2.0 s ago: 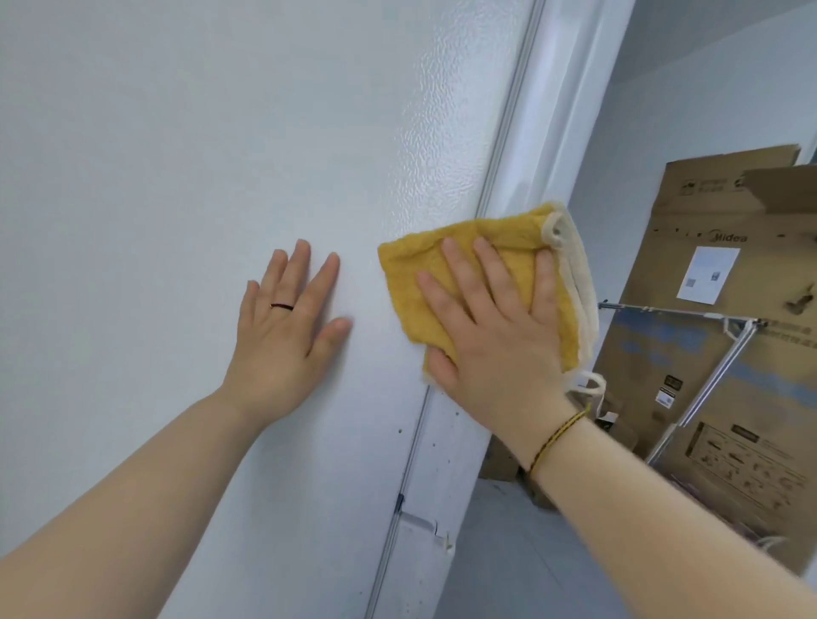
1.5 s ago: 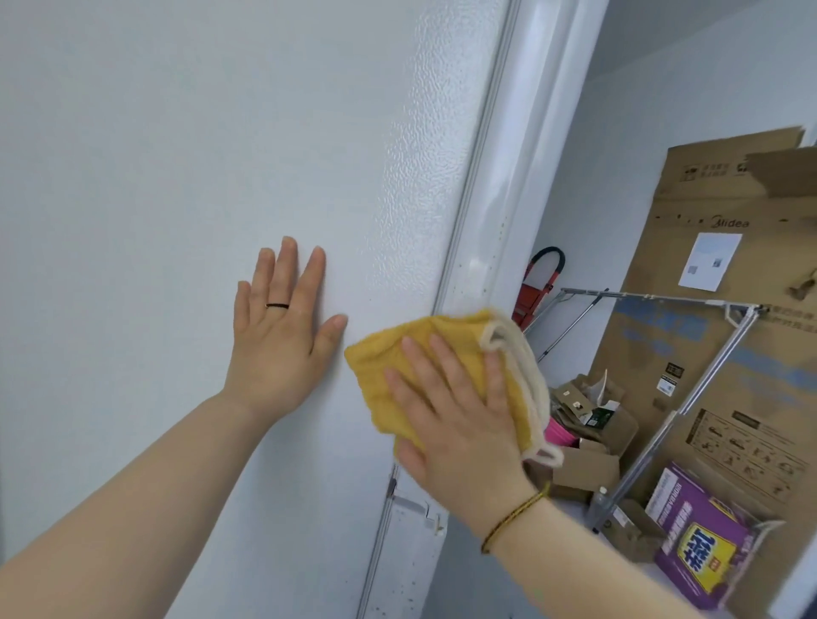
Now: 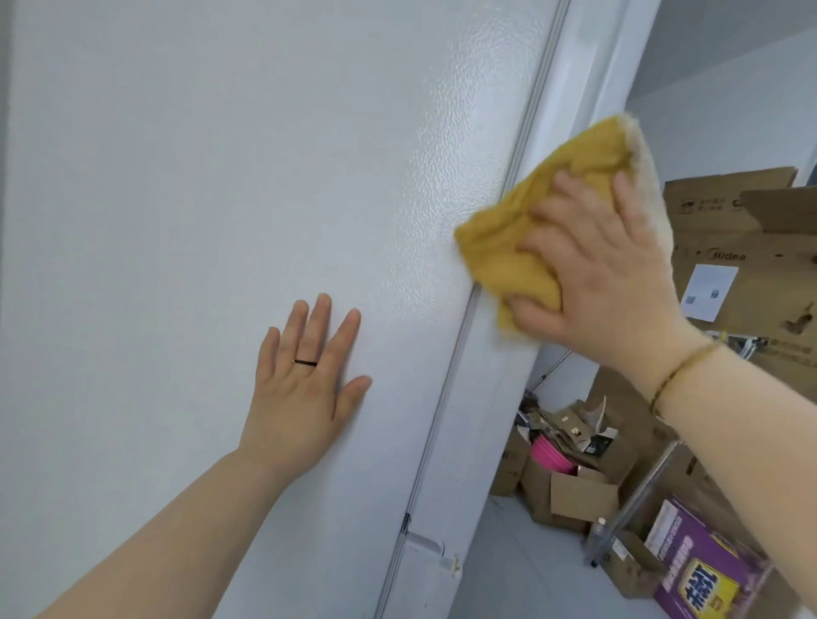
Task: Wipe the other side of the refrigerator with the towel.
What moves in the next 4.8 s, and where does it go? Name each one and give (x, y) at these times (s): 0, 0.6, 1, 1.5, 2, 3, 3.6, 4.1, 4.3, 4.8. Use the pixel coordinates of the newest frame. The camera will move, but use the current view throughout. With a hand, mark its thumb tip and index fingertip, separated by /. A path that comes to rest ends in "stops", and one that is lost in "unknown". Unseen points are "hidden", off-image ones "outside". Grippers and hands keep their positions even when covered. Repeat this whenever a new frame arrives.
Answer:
yellow towel with white trim: (568, 223) (497, 427) (437, 585) outside outside outside outside (431, 604) (416, 618) outside
left hand: (366, 361)/(352, 307) (364, 370)/(344, 313) (330, 476)/(310, 420) (331, 484)/(307, 423) (334, 479)/(308, 419) (334, 480)/(303, 421) (333, 483)/(302, 422) (382, 434)/(345, 377) (383, 432)/(346, 378) (369, 519)/(352, 475)
right hand: (503, 279)/(528, 242) (446, 463)/(460, 429) outside/(409, 597) outside outside outside/(333, 613) outside outside/(390, 584) outside/(384, 600) outside

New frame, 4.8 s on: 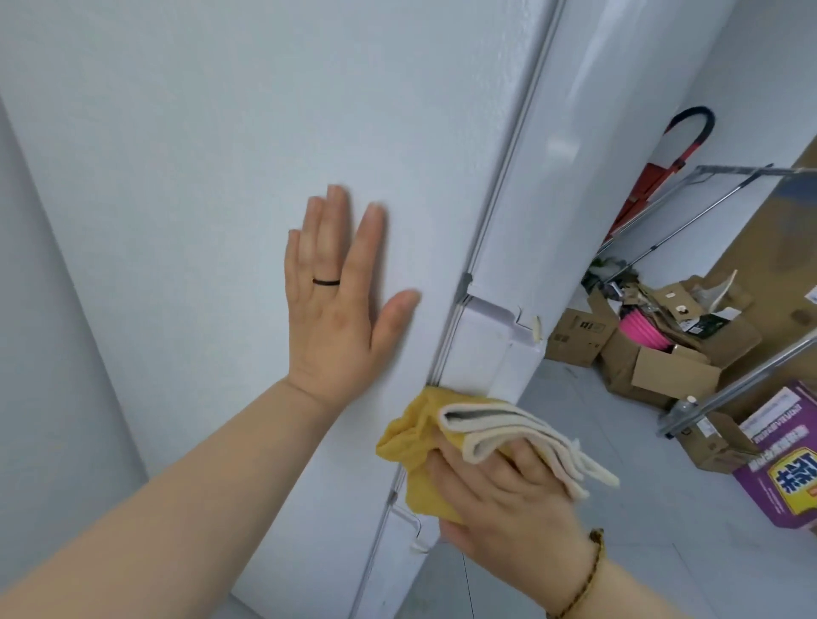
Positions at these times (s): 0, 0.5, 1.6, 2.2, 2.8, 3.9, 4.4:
yellow towel with white trim: (472, 449) (434, 486) (467, 406) (439, 472) (429, 516) (397, 568) (402, 573)
left hand: (412, 275)/(381, 194) (348, 421)/(330, 360) (352, 410)/(330, 361) (337, 447)/(321, 392) (330, 474)/(308, 443) (321, 469)/(311, 424) (321, 468)/(311, 423)
right hand: (443, 490)/(434, 450) (385, 498)/(400, 483) (403, 400)/(440, 389) (393, 483)/(408, 463) (389, 523)/(409, 509) (382, 583)/(380, 553) (379, 587)/(391, 561)

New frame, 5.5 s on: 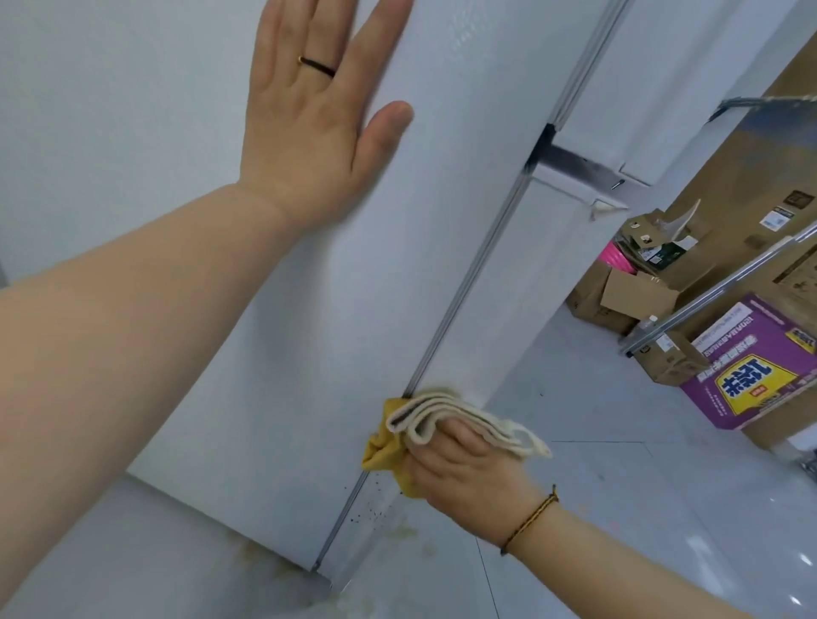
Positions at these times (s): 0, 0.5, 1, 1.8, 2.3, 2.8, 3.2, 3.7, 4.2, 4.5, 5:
yellow towel with white trim: (437, 438) (418, 434) (403, 438) (411, 472) (379, 484) (374, 473) (391, 473) (402, 484) (381, 523) (397, 498) (362, 556)
left hand: (404, 72)/outside (389, 148)/(353, 58) (324, 320)/(272, 249) (328, 403)/(305, 336) (291, 420)/(287, 367) (302, 418)/(294, 379) (300, 432)/(295, 401) (298, 438)/(293, 404) (300, 469)/(294, 425) (303, 475)/(294, 433) (294, 489)/(291, 450)
right hand: (428, 442)/(420, 431) (411, 447)/(387, 418) (398, 453)/(368, 413) (401, 479)/(386, 452) (370, 498)/(349, 464) (343, 487)/(329, 448) (373, 484)/(355, 455) (379, 502)/(376, 481) (372, 545)/(355, 515) (375, 523)/(369, 499) (364, 568)/(343, 547)

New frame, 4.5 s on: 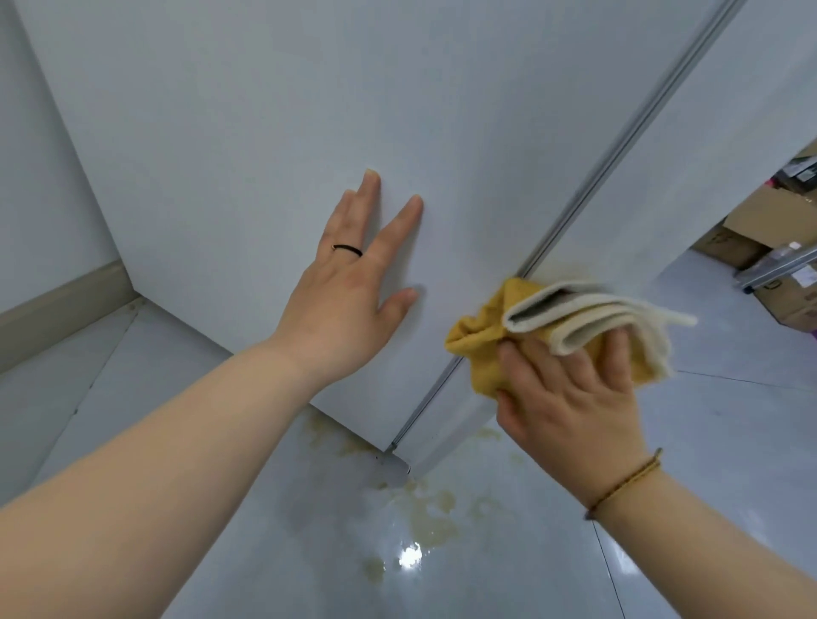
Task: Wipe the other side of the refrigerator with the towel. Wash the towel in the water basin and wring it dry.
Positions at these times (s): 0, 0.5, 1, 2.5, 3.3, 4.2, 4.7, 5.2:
yellow towel with white trim: (557, 336) (472, 427) (423, 441) (570, 271) (387, 285) hidden hidden hidden
left hand: (420, 279)/(423, 185) (399, 308)/(410, 226) (400, 312)/(420, 237) (389, 320)/(404, 257) (317, 23)/(345, 49) unknown
right hand: (514, 371)/(510, 334) (477, 440)/(445, 415) (420, 466)/(413, 433) (483, 313)/(520, 237) (364, 281)/(332, 265) unknown

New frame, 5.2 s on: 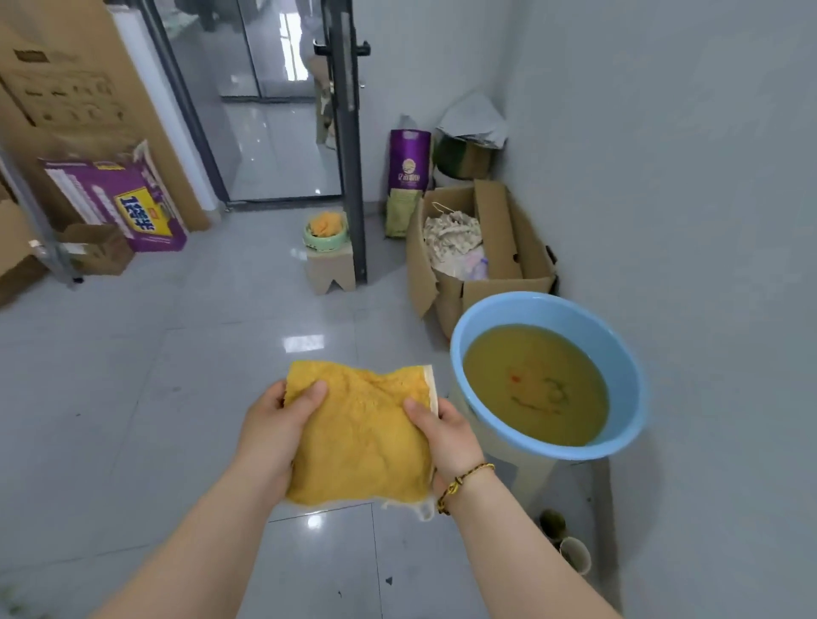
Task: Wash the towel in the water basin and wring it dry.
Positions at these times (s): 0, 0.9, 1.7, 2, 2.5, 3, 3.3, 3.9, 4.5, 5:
yellow towel with white trim: (361, 434) (528, 344) (521, 377) (537, 352) (549, 329) (555, 323) (549, 332) (548, 345) (547, 329) (536, 358)
left hand: (325, 379)/(324, 383) (538, 310)/(527, 324) (535, 347)/(524, 355) (551, 332)/(543, 346) (564, 310)/(562, 331) (569, 316)/(564, 324) (570, 302)/(569, 320) (575, 334)/(559, 339) (579, 324)/(562, 315) (533, 363)/(537, 364)
right hand: (398, 401)/(399, 401) (556, 343)/(561, 346) (546, 380)/(544, 391) (554, 349)/(549, 348) (559, 326)/(551, 331) (532, 330)/(551, 321) (522, 332)/(559, 334) (544, 351)/(550, 347) (520, 325)/(526, 330) (557, 358)/(554, 360)

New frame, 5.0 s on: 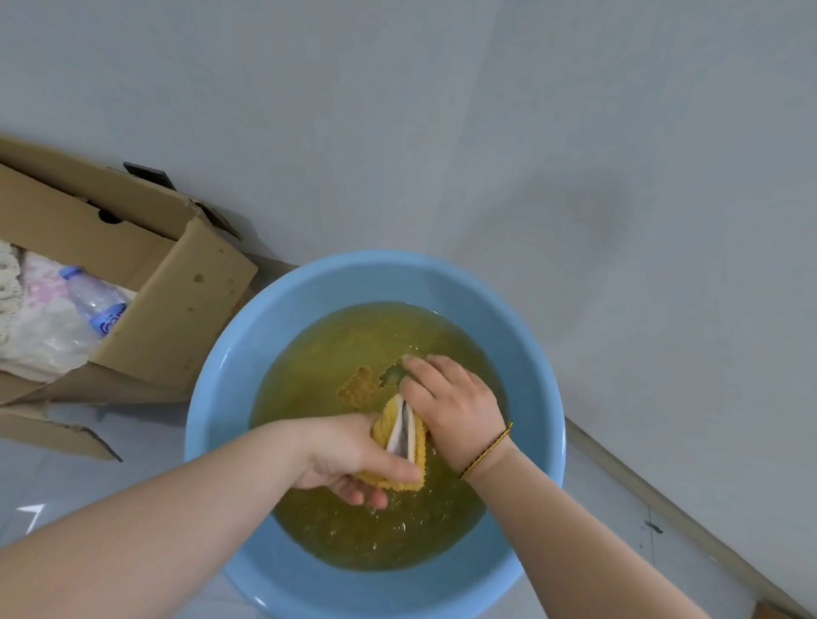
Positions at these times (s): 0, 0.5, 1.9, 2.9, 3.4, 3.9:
yellow towel with white trim: (397, 442) (389, 425) (437, 464) (563, 511) (515, 523) (522, 524)
left hand: (421, 479)/(415, 457) (369, 420)/(376, 399) (456, 418)/(456, 433) (536, 489)/(554, 502) (497, 513)/(479, 450) (513, 508)/(515, 470)
right hand: (411, 398)/(403, 396) (399, 427)/(399, 407) (424, 465)/(458, 448) (584, 498)/(585, 490) (565, 507)/(590, 500) (537, 485)/(554, 467)

